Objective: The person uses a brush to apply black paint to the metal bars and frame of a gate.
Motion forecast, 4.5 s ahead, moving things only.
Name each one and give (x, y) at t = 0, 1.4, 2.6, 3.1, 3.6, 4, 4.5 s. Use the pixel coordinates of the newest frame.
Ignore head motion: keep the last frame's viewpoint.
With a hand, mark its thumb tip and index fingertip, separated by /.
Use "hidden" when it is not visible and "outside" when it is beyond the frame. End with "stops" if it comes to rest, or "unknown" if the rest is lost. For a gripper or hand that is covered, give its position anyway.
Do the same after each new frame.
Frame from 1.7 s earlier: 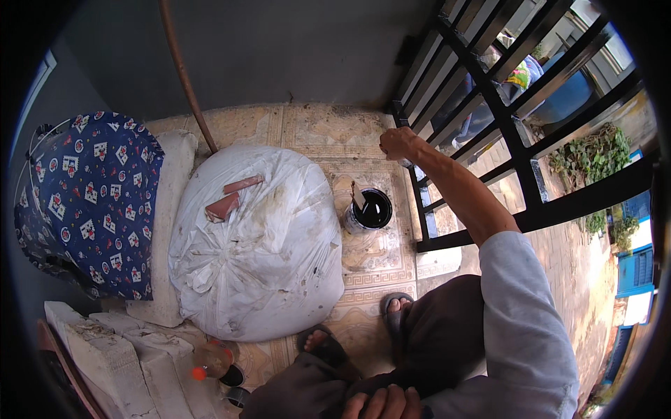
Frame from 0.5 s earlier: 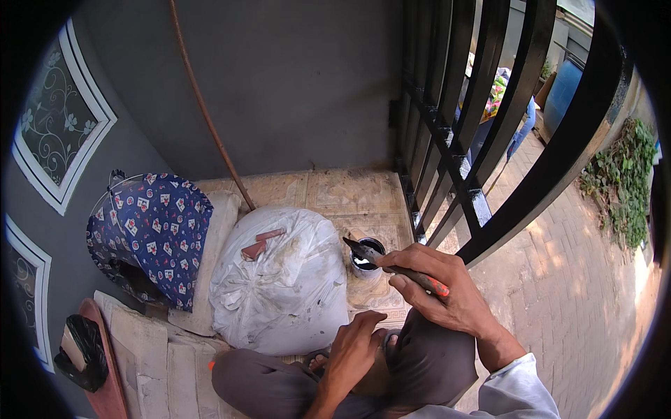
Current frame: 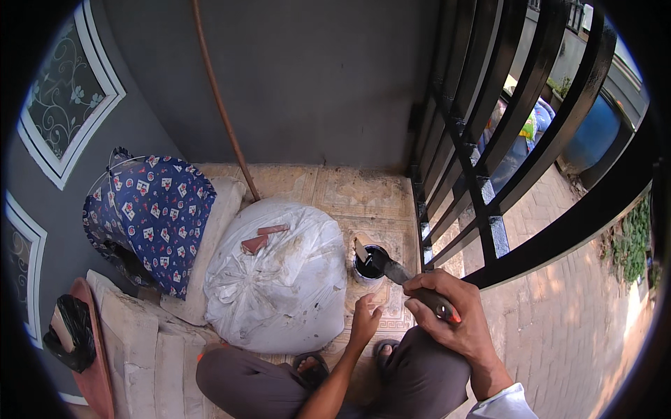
paintbrush with orange-tipped handle: (412, 285) (432, 294) hidden hidden (401, 243) (387, 241) (381, 226)
black paint can with stir stick: (369, 266) (369, 267) (370, 265) (360, 267) (376, 262) (370, 263) (365, 248)
left hand: (381, 307)/(371, 293) (381, 281)/(357, 254) (377, 280)/(355, 256) (368, 284)/(344, 261) (384, 282)/(362, 257) (379, 287)/(354, 263) (377, 290)/(346, 264)
right hand: (411, 303)/(410, 285) (429, 314)/(431, 291) unknown

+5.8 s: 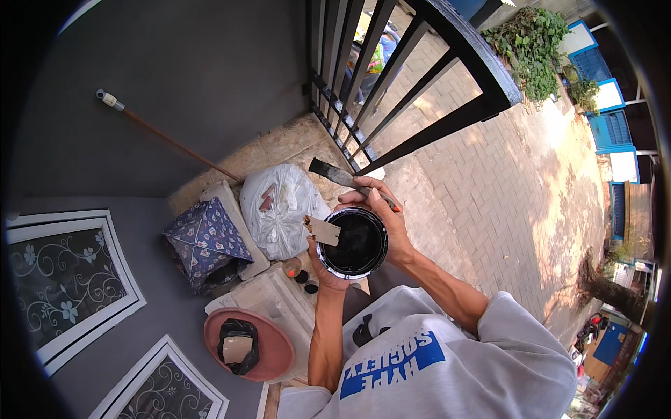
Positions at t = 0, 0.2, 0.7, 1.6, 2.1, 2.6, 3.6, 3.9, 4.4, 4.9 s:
paintbrush with orange-tipped handle: (354, 183) (360, 198) (437, 279) (407, 231) (391, 204) (380, 186) (468, 159) (464, 170) (467, 162) (462, 155)
black paint can with stir stick: (351, 243) (343, 262) (350, 249) (358, 211) (357, 180) (359, 172) (349, 180) (338, 183) (335, 185) (327, 184)
left hand: (308, 237)/(337, 217) (307, 242)/(338, 220) (301, 249)/(331, 225) (308, 216)/(331, 196) (330, 188)/(349, 170) (335, 175)/(356, 164) (327, 182)/(345, 171) (318, 183)/(334, 174) (317, 184)/(334, 175) (309, 185)/(325, 175)
right hand: (376, 190)/(356, 183) (383, 206)/(367, 193) (432, 276)/(432, 265) (435, 248)/(422, 234) (396, 222)/(399, 218) (380, 201)/(378, 204) (471, 172)/(478, 162) (464, 180)/(466, 175) (472, 174)/(473, 162) (461, 160)/(469, 152)

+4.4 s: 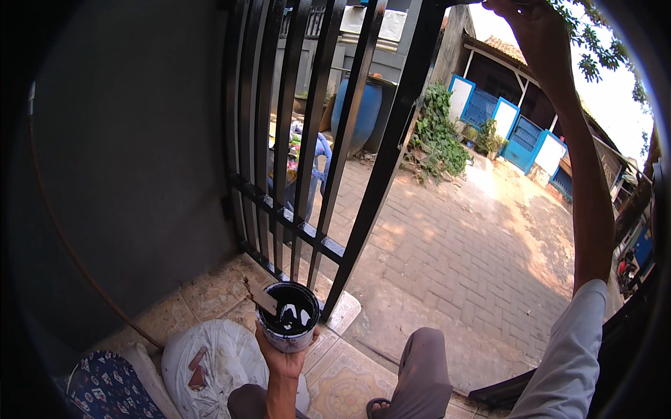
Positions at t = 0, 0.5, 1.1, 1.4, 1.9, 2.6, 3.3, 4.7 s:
paintbrush with orange-tipped handle: (477, 2) (467, 28) outside outside (462, 23) outside (440, 88) (443, 89)
black paint can with stir stick: (288, 316) (275, 321) (278, 319) (278, 319) (279, 320) (284, 318) stops
left hand: (256, 321)/(281, 302) (243, 327)/(266, 308) (243, 323)/(272, 304) (244, 323)/(272, 304) (247, 323)/(268, 306) (251, 322)/(275, 306) (252, 321)/(276, 303) (251, 324)/(272, 308)
right hand: (493, 2)/outside (472, 28)/(469, 19) (467, 4)/outside (465, 4)/outside (463, 22)/(455, 2) outside (438, 102)/(436, 86) (435, 102)/(438, 91)

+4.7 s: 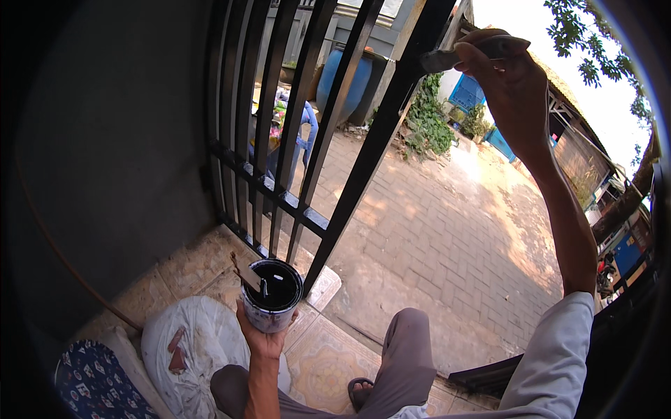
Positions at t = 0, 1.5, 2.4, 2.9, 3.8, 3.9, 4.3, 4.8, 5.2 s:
paintbrush with orange-tipped handle: (468, 53) (392, 171) (364, 82) (371, 55) (422, 21) (432, 16) (464, 63) (487, 74) (467, 61)
right hand: (458, 66)/(460, 54) (389, 184)/(390, 169) (355, 73)/(369, 63) (361, 58)/(381, 58) (417, 9)/outside (424, 8)/outside (474, 59)/(470, 53) (491, 73)/(489, 63) (473, 72)/(476, 57)

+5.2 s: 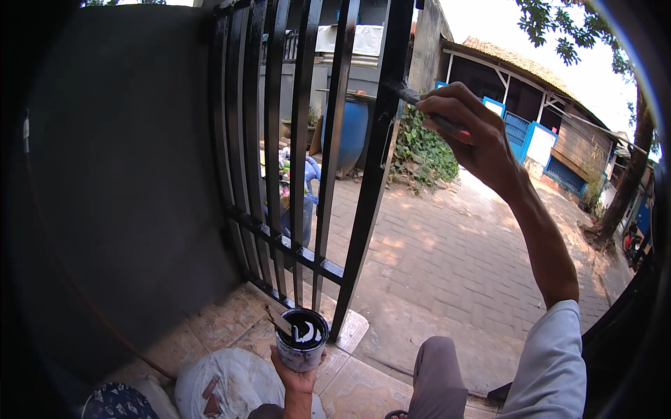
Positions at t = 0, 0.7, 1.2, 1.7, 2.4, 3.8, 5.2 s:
paintbrush with orange-tipped handle: (425, 105) (400, 80) outside outside hidden (391, 213) (354, 321)
black paint can with stir stick: (301, 339) (304, 337) (308, 338) (308, 338) (314, 337) (309, 341) (322, 358)
left hand: (268, 346)/(290, 329) (269, 345)/(288, 329) (273, 346)/(294, 327) (273, 346)/(294, 328) (281, 344)/(302, 327) (275, 347)/(295, 331) (292, 381)/(303, 355)
right hand: (433, 114)/(430, 99) (396, 84)/(393, 71) outside outside outside (388, 235)/(385, 221) (357, 316)/(353, 307)

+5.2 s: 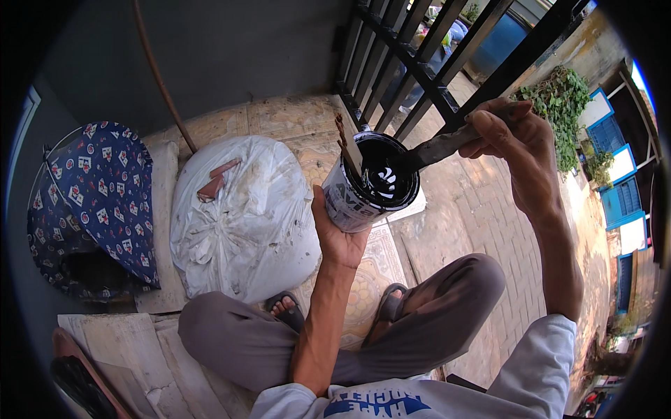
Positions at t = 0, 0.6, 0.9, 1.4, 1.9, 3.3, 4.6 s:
paintbrush with orange-tipped handle: (464, 135) (466, 182) (482, 186) (501, 156) (522, 133) (484, 133) (480, 120)
black paint can with stir stick: (370, 183) (392, 179) (412, 161) (420, 172) (400, 177) (384, 179) (385, 184)
left hand: (315, 188)/(351, 167) (337, 185)/(369, 165) (355, 170)/(386, 149) (365, 178)/(391, 159) (343, 184)/(377, 164) (327, 189)/(361, 166) (327, 192)/(364, 169)
right hand: (480, 122)/(471, 122) (490, 210)/(491, 201) (482, 230)/(483, 234) (498, 172)/(499, 166) (520, 147)/(522, 135) (482, 146)/(480, 133) (483, 116)/(486, 109)

